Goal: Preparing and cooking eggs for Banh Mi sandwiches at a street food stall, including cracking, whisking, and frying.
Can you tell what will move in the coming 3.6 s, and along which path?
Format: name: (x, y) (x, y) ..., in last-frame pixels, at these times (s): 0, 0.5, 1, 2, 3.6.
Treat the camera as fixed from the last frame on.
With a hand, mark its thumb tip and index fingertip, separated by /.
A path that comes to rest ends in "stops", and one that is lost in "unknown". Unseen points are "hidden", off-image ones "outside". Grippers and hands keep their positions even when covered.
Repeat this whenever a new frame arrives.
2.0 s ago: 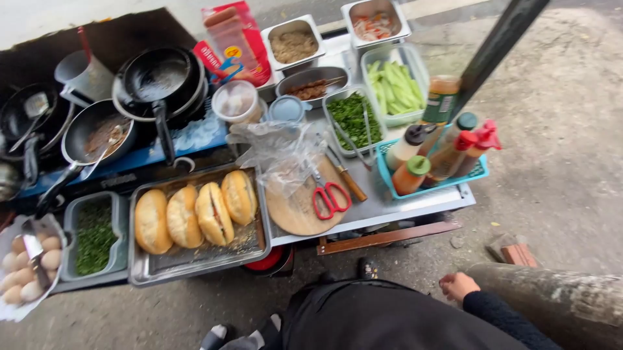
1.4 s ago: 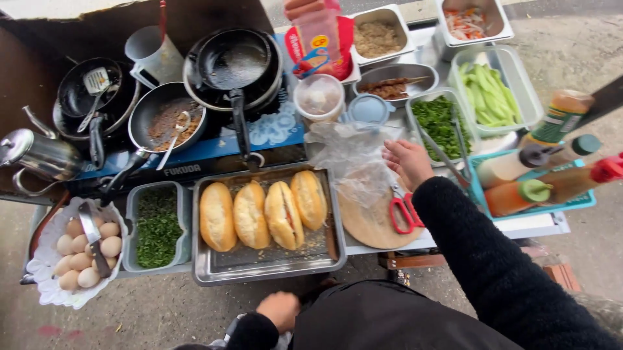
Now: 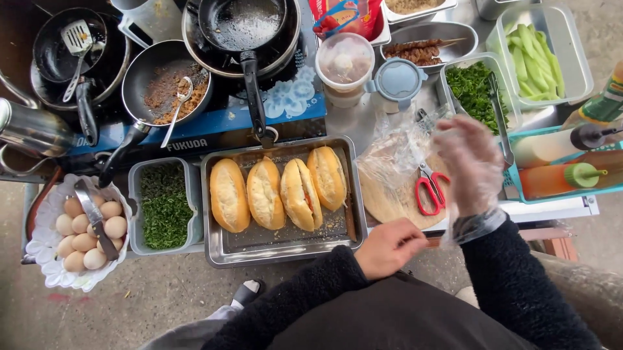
black stove knob: (103, 163) (103, 163) (103, 163) (103, 163) (121, 160)
left hand: (423, 238)/(421, 239) (345, 200)/(354, 199) (183, 186)/(218, 164) (88, 210)/(146, 170) (124, 166)/(109, 161)
right hand: (439, 140)/(442, 121) (370, 188)/(371, 192) (216, 236)/(209, 235) (285, 166)/(293, 158) (317, 145)/(342, 128)

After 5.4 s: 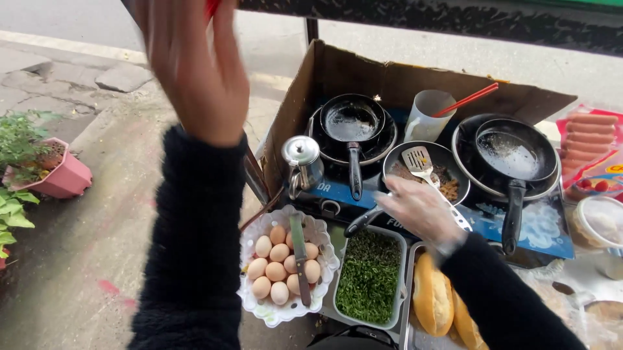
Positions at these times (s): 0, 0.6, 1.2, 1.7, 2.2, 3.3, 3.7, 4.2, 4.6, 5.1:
steel oil pot with spout: (303, 161) (303, 161) (303, 161) (303, 161) (303, 161) (310, 155) (312, 158) (311, 159) (313, 147) (315, 146)
small black frying pan: (351, 119) (362, 113) (395, 98) (354, 124) stops
red lighter: (211, 8) (344, 171) hidden hidden hidden hidden hidden hidden hidden hidden
left hand: outside (350, 177)/(350, 165) (363, 145)/(351, 138) unknown
right hand: (393, 199)/(383, 193) (372, 171)/(378, 169) (407, 170)/(415, 171) (357, 168)/(363, 174) (460, 222)/(450, 212) (560, 293)/(547, 290) (569, 294)/(560, 293) (570, 293)/(557, 293) (570, 288)/(557, 289) (574, 279)/(560, 282)

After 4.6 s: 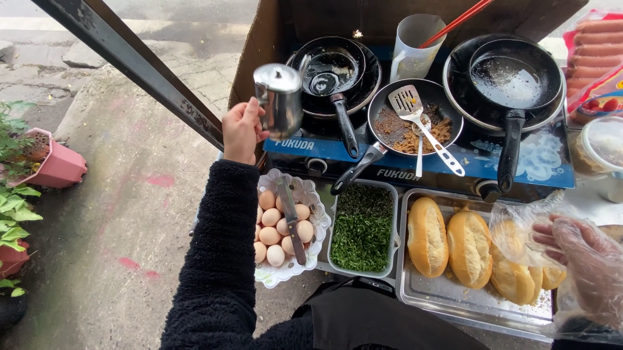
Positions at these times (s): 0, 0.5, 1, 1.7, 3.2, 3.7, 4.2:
steel oil pot with spout: (278, 99) (281, 98) (282, 122) stops
metal tray of bread rolls: (479, 261) (479, 261) (479, 261) (479, 261) (479, 261) (479, 261) (499, 262)
left hand: (253, 99)/(262, 115) (251, 116)/(264, 121) (262, 145)/(274, 152) (269, 141)/(277, 144) (312, 207)/(309, 204) (447, 297)/(436, 276) (433, 312)/(415, 284)
right hand: (558, 216)/(546, 218) (563, 207)/(548, 211) (475, 200)/(489, 210) (484, 190)/(494, 205) (561, 233)/(596, 208) (533, 269)/(525, 260) outside/(620, 266)

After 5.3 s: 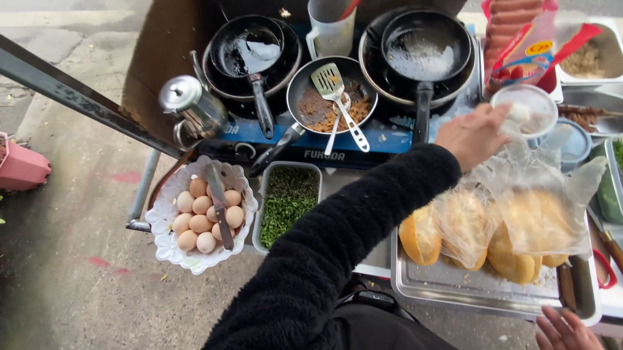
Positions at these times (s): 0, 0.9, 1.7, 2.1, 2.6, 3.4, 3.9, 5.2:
steel oil pot with spout: (195, 107) (195, 107) (195, 107) (195, 107) (202, 100) (353, 69) (352, 69) (198, 104)
translucent plastic measuring jug: (332, 25) (318, 81) (363, 216) stops
pair of red chopsticks: (349, 9) (358, 55) (384, 207) stops
left hand: (495, 127)/(496, 115) (291, 110)/(287, 127) (352, 250)/(344, 239) (183, 140)/(168, 137) (176, 112)/(185, 121) (341, 44)/(330, 62) (340, 41)/(328, 59) (170, 120)/(179, 126)
right hand: (577, 318)/(564, 308) (402, 171)/(418, 184) (417, 167)/(424, 159) (421, 218)/(430, 220) (455, 241)/(458, 241) (473, 259)/(475, 255) (471, 261)/(471, 254) (435, 127)/(450, 98)

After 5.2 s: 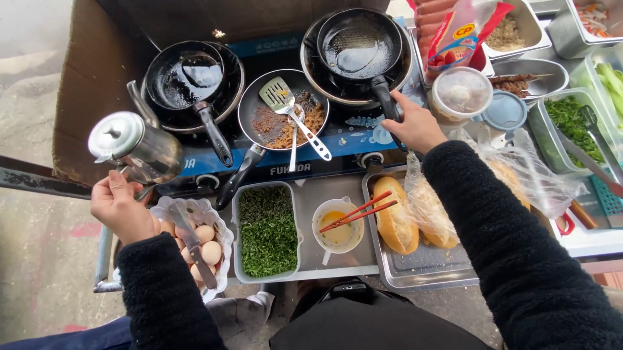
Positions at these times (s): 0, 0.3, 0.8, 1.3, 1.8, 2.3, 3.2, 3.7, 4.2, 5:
steel oil pot with spout: (138, 148) (141, 152) (165, 195) stops
pair of red chopsticks: (357, 213) (357, 213) (357, 213) (357, 213) (357, 213) (367, 221) (358, 227) stops
knife with dark wooden handle: (192, 243) (192, 243) (192, 243) (192, 243) (192, 243) (192, 243) (192, 243) (194, 237) (261, 238) (318, 206)
light brown egg: (211, 253) (211, 253) (211, 253) (211, 253) (211, 253) (211, 253) (211, 253) (211, 253) (211, 253) (309, 230)
handful of chopped green herbs: hidden hidden hidden (270, 237) (322, 229) (326, 236) stops
left hand: (111, 173)/(122, 177) (126, 175)/(136, 176) (207, 223)/(210, 221) (280, 245)/(281, 238) (318, 232)/(322, 227) (271, 261)/(269, 251) (262, 235)/(256, 236) (203, 266)/(187, 267) (245, 268)/(250, 258) (309, 242)/(304, 217)
right hand: (386, 122)/(394, 91) (411, 142)/(416, 122) (374, 276)/(371, 276) (378, 233)/(378, 237) (384, 227)/(387, 215) (372, 215)/(368, 210) (388, 214)/(388, 194) (321, 289)/(310, 286) (279, 273)/(270, 264) (336, 240)/(333, 238)

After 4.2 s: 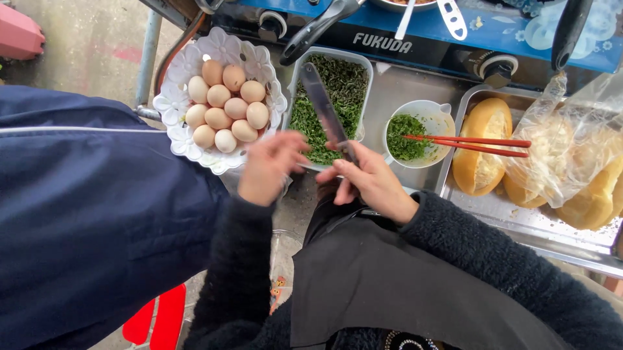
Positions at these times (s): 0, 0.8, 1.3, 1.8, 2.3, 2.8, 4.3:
knife with dark wooden handle: (329, 117) (424, 100) (436, 89) (442, 89) (444, 96) (460, 88) (433, 104)
light brown egg: (257, 115) (391, 127) (424, 134) (441, 126) (411, 125) (273, 127) (397, 156)
light brown egg: (253, 91) (253, 91) (253, 91) (253, 91) (253, 91) (253, 91) (415, 122)
left hand: (294, 145)/(301, 136) (387, 142)/(389, 109) (418, 145)/(426, 117) (399, 127)/(422, 110) (410, 134)/(415, 109) (269, 103)/(271, 104) (405, 122)/(401, 123)
right hand: (336, 164)/(326, 151) (424, 152)/(418, 148) (426, 147)/(439, 120) (445, 145)/(452, 119) (440, 149)/(454, 129) (442, 147)/(453, 125) (436, 153)/(435, 153)

